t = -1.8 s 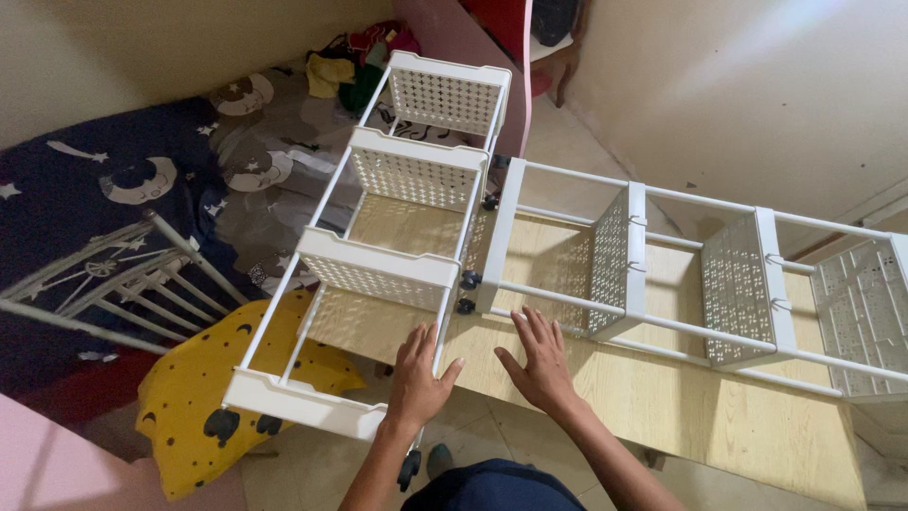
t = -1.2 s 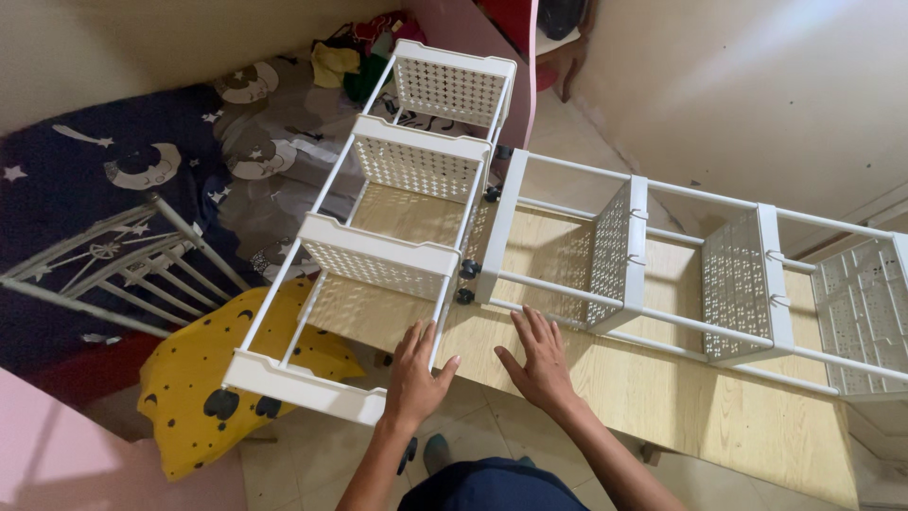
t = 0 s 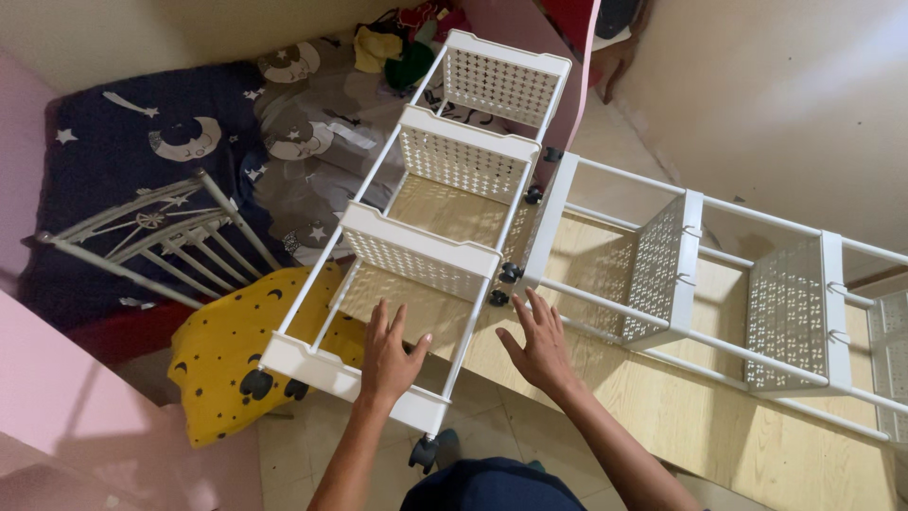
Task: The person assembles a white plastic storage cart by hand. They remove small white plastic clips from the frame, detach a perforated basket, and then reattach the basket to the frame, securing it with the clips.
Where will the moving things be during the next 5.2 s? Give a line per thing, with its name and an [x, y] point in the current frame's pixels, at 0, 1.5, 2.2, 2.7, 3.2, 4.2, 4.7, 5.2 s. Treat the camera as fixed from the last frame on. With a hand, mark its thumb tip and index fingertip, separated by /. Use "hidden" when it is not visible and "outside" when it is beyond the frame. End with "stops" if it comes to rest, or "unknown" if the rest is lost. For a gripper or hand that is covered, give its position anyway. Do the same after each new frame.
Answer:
left hand: [428, 337]/[401, 304] [420, 339]/[388, 310] [421, 345]/[392, 312] [432, 342]/[404, 306] [494, 324]/[471, 280] [606, 342]/[602, 298] [664, 360]/[662, 314] [648, 356]/[655, 318]
right hand: [501, 332]/[516, 296] [501, 305]/[511, 266] [508, 319]/[526, 281] [513, 319]/[533, 281] [557, 318]/[579, 280] [653, 350]/[683, 328] [732, 375]/[767, 354] [741, 379]/[772, 363]

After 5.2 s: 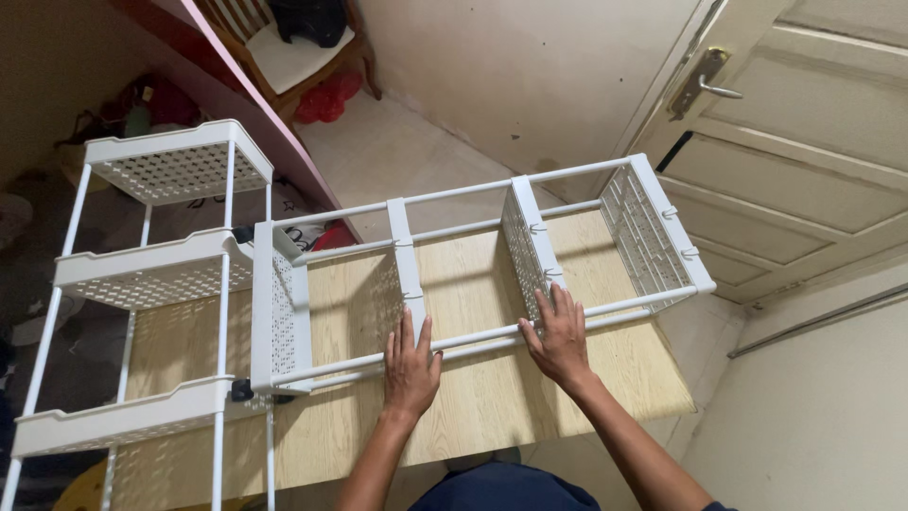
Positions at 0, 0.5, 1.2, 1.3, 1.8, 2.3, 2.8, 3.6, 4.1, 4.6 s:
small white plastic hook clip: [690, 253] [690, 253] [690, 253] [690, 253] [690, 253] [690, 253] [690, 253] [690, 253] [673, 261] [668, 263]
left hand: [440, 353]/[426, 316] [450, 354]/[426, 312] [563, 330]/[545, 296] [570, 329]/[553, 296] [571, 325]/[558, 300] [614, 318]/[604, 292] [648, 304]/[632, 290] [675, 302]/[661, 295] stops
right hand: [522, 321]/[539, 290] [525, 319]/[543, 288] [619, 301]/[632, 272] [626, 302]/[639, 273] [630, 304]/[645, 277] [666, 294]/[687, 267] [681, 298]/[689, 269] [691, 294]/[691, 272] [682, 254]/[669, 257] [674, 257]/[664, 259]

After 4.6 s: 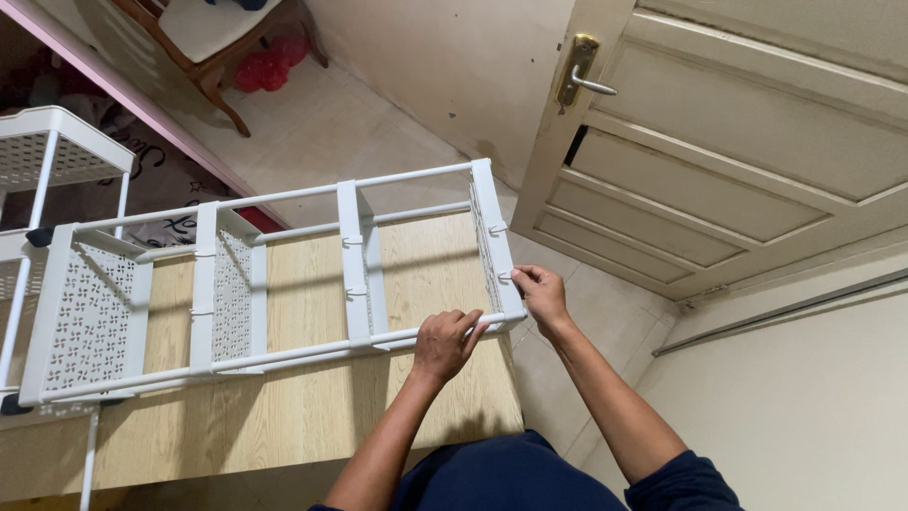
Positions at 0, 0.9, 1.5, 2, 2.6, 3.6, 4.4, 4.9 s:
small white plastic hook clip: [505, 277] [506, 269] [507, 269] [512, 269] [523, 259] [468, 311] [366, 385] [353, 396]
left hand: [485, 325]/[477, 316] [487, 325]/[479, 317] [487, 324]/[479, 316] [487, 325]/[480, 317] [484, 323]/[475, 305] [458, 314]/[458, 305] [357, 391]/[360, 378] [346, 400]/[349, 385]
right hand: [514, 270]/[509, 271] [514, 263]/[510, 264] [516, 262]/[512, 262] [520, 261]/[517, 261] [532, 257]/[532, 253] [482, 310]/[477, 302] [391, 381]/[390, 368] [375, 391]/[376, 378]

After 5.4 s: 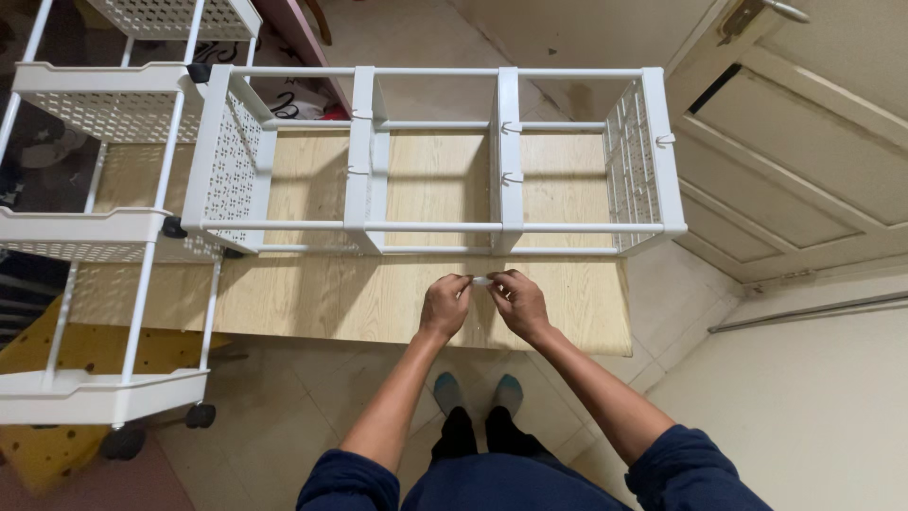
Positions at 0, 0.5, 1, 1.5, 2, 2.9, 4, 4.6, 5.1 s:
small white plastic hook clip: [480, 281] [445, 293] [442, 297] [444, 294] [438, 298] stops
small white plastic hook clip: [665, 141] [665, 141] [665, 141] [665, 141] [665, 141] [665, 141] [640, 155] stops
left hand: [469, 285]/[472, 278] [438, 296]/[439, 289] [435, 302]/[436, 294] [432, 297]/[432, 286] [440, 304]/[440, 290] [518, 271]/[517, 247] [621, 244]/[587, 248] stops
right hand: [490, 286]/[489, 276] [456, 299]/[455, 291] [455, 302]/[452, 294] [459, 303]/[457, 290] [493, 286]/[499, 272] [582, 254]/[595, 235] [646, 160]/[647, 153] [636, 160]/[632, 154] [641, 159]/[638, 156]

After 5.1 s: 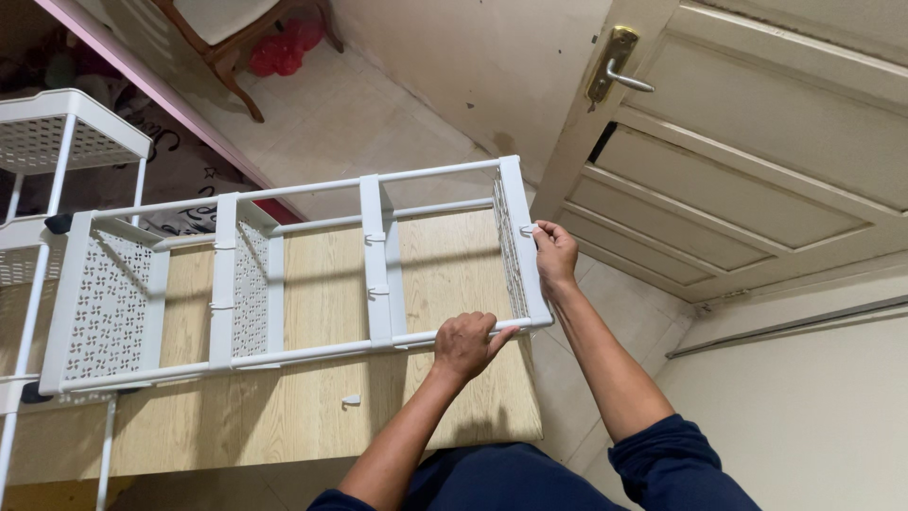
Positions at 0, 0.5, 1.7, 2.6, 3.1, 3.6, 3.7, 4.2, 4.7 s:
small white plastic hook clip: [528, 230] [541, 229] [509, 281] [415, 345] [356, 385] stops
left hand: [516, 330]/[486, 336] [514, 330]/[486, 336] [498, 285]/[498, 276] [408, 344]/[410, 332] [350, 387]/[355, 372] stops
right hand: [536, 227]/[535, 223] [547, 227]/[546, 223] [520, 283]/[515, 271] [435, 343]/[434, 329] [377, 384]/[377, 372] [365, 387]/[367, 375] stops

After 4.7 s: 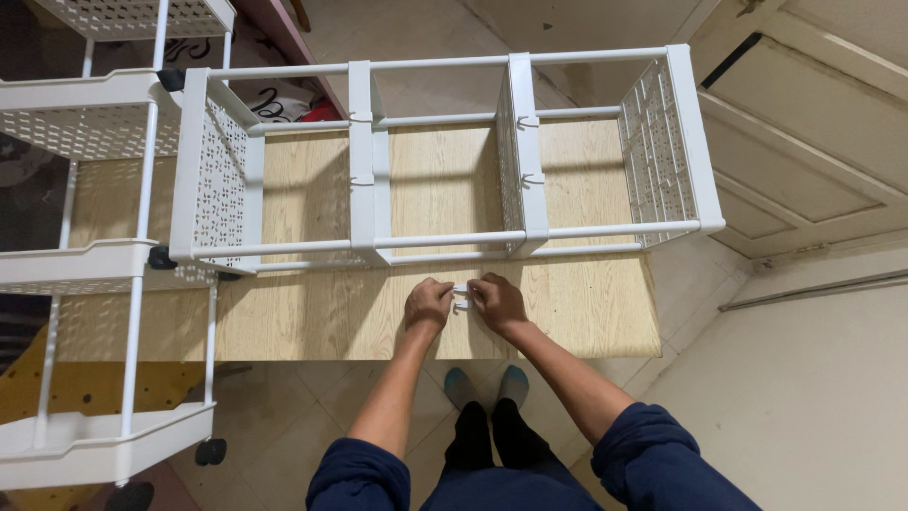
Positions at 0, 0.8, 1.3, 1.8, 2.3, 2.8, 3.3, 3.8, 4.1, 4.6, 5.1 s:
left hand: [451, 291]/[453, 284] [455, 292]/[445, 274] [507, 272]/[497, 246] [542, 231]/[492, 204] [527, 231]/[493, 204] [525, 233]/[493, 200] [531, 230]/[489, 201] [557, 228]/[548, 195] [621, 240]/[617, 219] [655, 243]/[647, 234] [657, 246]/[649, 236]
right hand: [472, 291]/[470, 286] [515, 276]/[516, 266] [601, 255]/[606, 239] [666, 214]/[684, 194] [658, 209]/[684, 181] [658, 207]/[684, 181] [660, 208]/[685, 183] [678, 207]/[664, 201] [672, 213]/[654, 219] [659, 221]/[645, 231] [659, 220]/[642, 238]

